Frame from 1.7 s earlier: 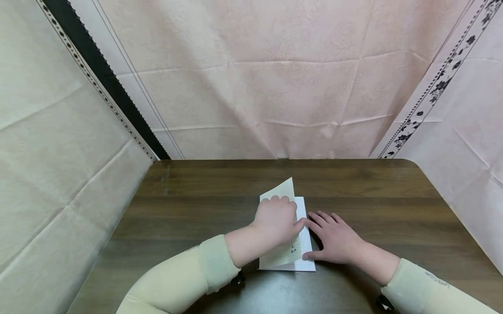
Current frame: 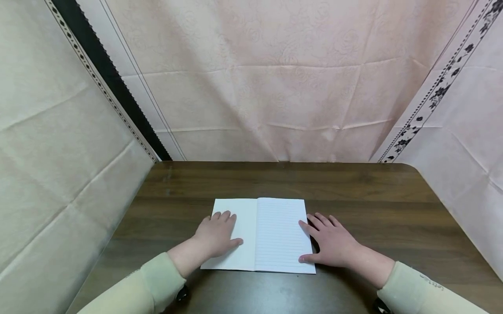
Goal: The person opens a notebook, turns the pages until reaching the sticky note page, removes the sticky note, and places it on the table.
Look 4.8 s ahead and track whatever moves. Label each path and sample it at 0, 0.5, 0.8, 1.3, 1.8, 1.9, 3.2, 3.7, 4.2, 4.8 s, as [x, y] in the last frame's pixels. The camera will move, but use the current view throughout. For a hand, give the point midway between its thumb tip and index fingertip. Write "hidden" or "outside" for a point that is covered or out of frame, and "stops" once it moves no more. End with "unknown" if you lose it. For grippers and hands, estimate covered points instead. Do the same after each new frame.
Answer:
left hand: [237, 229] [256, 230] [256, 230] unknown

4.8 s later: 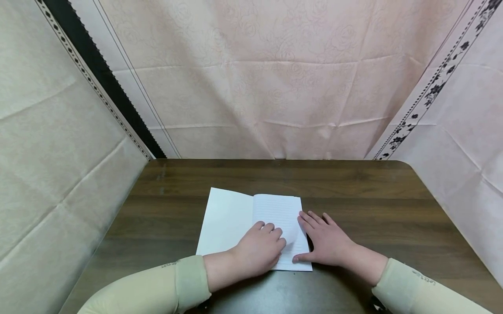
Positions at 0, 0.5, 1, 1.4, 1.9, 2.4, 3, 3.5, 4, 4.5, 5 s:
left hand: [277, 249] [272, 236] [254, 228] [240, 228] [220, 230] [198, 245] [196, 257] [198, 255] [215, 238] [247, 228] unknown

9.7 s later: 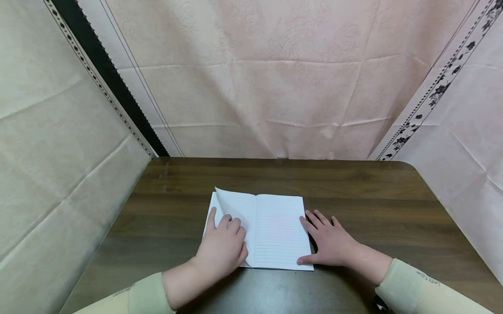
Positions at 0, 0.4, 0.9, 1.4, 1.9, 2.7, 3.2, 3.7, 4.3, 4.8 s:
left hand: [238, 239] [225, 231] [211, 236] [199, 245] [195, 254] [196, 253] [209, 238] [240, 224] [250, 229] [251, 230]

